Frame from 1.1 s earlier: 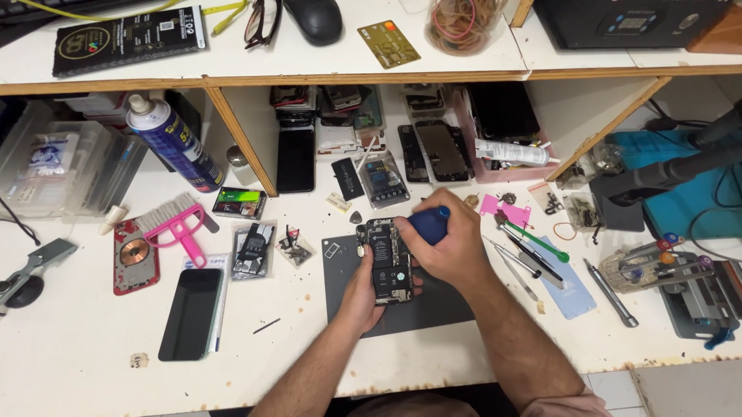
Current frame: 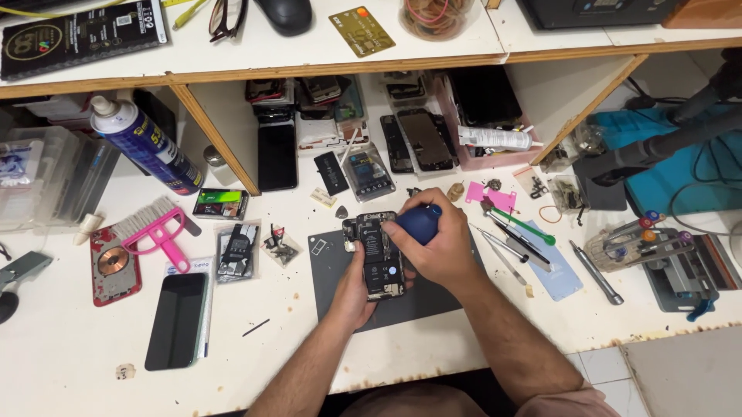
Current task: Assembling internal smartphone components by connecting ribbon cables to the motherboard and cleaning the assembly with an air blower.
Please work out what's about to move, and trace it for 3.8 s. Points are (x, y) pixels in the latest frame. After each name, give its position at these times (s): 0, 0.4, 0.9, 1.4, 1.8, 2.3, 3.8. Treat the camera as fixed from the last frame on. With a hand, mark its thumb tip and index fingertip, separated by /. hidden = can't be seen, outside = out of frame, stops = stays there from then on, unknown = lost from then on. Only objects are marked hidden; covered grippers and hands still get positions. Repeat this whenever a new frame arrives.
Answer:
opened smartphone body with exposed battery: (381, 256) (383, 257) (388, 260) (386, 263) (393, 265) (405, 279) (403, 284)
blue rubber air blower: (419, 224) (433, 226) (450, 222) (512, 237) (544, 244) (547, 242) (573, 258)
left hand: (358, 240)/(393, 254) (358, 243)/(398, 254) (361, 242)/(400, 252) (369, 252)/(368, 241) (411, 301)/(388, 257) (401, 311)/(398, 256) (409, 313)/(400, 263)
right hand: (389, 225)/(411, 212) (411, 214)/(431, 221) (425, 209)/(443, 205) (523, 224)/(520, 227) (555, 238)/(553, 241) (558, 242)/(563, 238) (560, 259)/(592, 247)

